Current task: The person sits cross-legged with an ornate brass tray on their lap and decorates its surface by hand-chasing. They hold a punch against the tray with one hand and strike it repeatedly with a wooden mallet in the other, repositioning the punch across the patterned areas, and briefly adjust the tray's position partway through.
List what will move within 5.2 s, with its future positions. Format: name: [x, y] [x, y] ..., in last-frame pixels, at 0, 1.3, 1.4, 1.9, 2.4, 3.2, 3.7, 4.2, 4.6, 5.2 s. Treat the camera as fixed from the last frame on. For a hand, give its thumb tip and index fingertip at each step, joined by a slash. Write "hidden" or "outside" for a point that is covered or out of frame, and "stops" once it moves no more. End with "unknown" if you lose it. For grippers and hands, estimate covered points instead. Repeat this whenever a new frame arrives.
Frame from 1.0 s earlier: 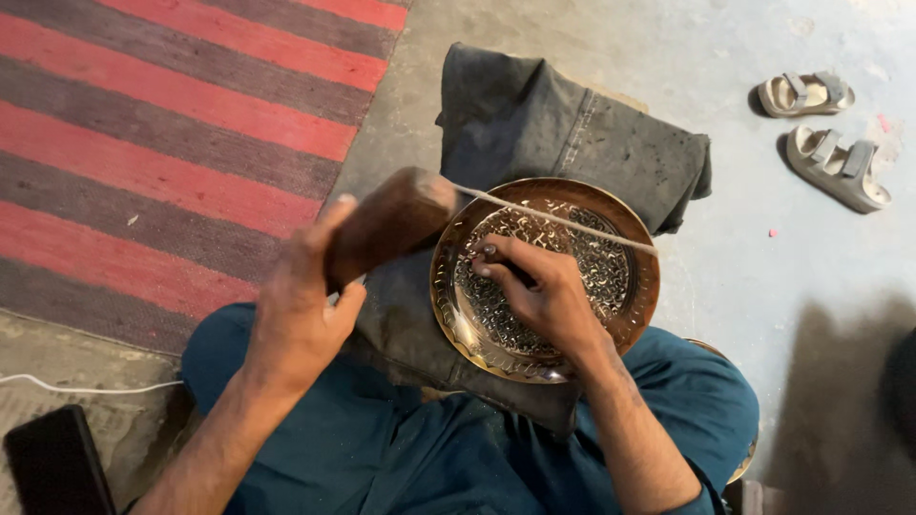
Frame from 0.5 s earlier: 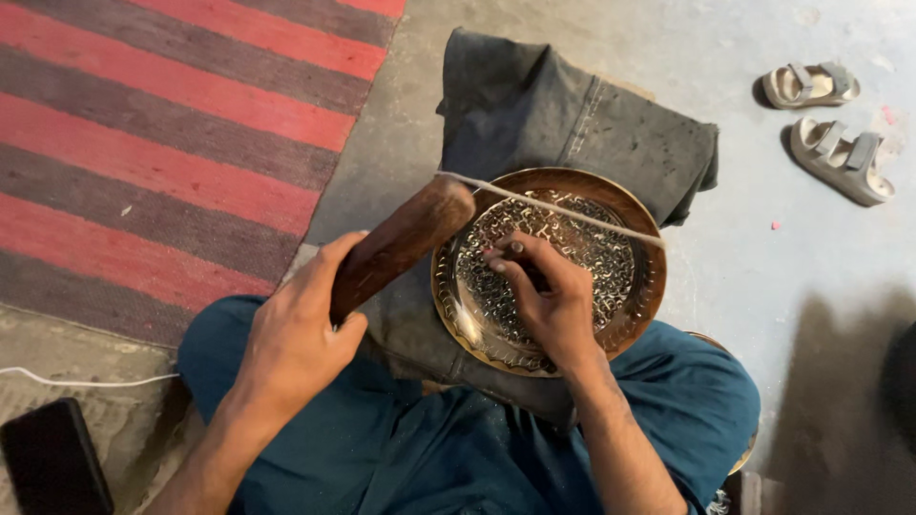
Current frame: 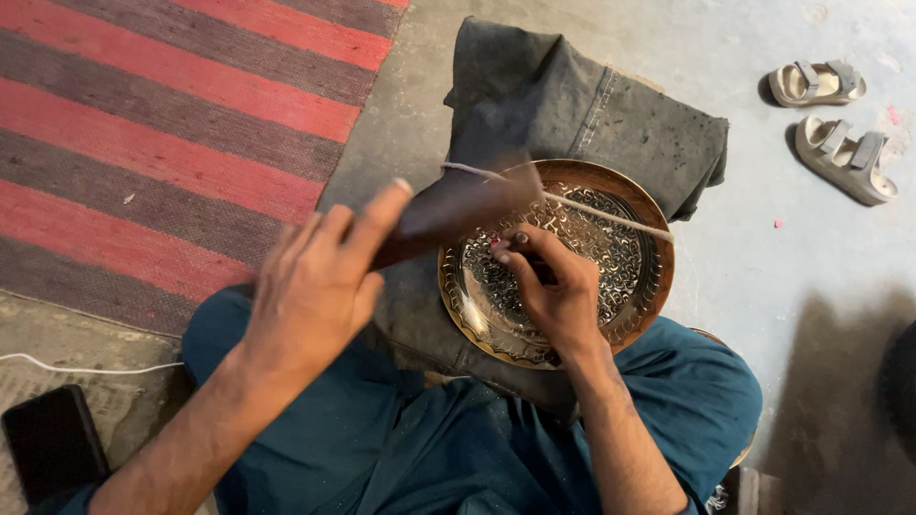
wooden mallet: [408, 229] [359, 258] [302, 289] [365, 320] [396, 377] [390, 380] [396, 287] [385, 284] [386, 282] [393, 272]
metal chasing punch: [514, 243] [593, 234] [591, 241] [524, 247] [646, 254] [515, 270] [509, 264] stops
left hand: [377, 268]/[398, 180] [346, 317]/[333, 243] [370, 349]/[337, 285] [389, 381]/[367, 333] [397, 383]/[369, 321] [400, 431]/[378, 378] [374, 344]/[365, 264] [366, 299]/[400, 230] stops
right hand: [506, 254]/[510, 236] [579, 237]/[586, 215] [582, 247]/[585, 226] [520, 268]/[514, 247] [637, 258]/[643, 241] [507, 285]/[504, 268] [501, 281]/[504, 260] [499, 280]/[506, 263] [502, 284]/[508, 269] [502, 284]/[502, 258]

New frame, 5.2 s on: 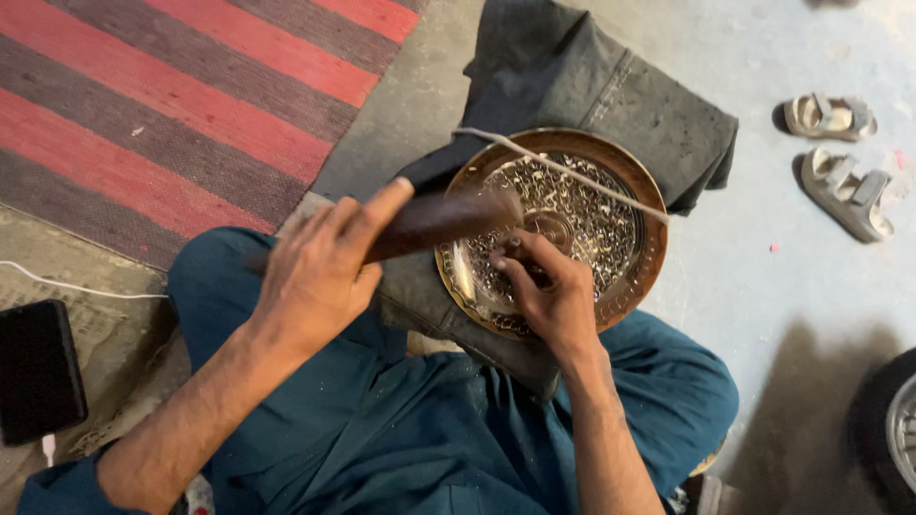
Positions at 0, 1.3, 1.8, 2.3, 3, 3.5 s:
wooden mallet: [398, 233] [406, 224] [407, 210] [363, 242] [382, 260] [381, 262]
left hand: [369, 259]/[409, 191] [372, 249]/[396, 176] [389, 270]/[379, 193] [348, 258]/[390, 192] [377, 314]/[364, 237] [371, 290]/[394, 213]

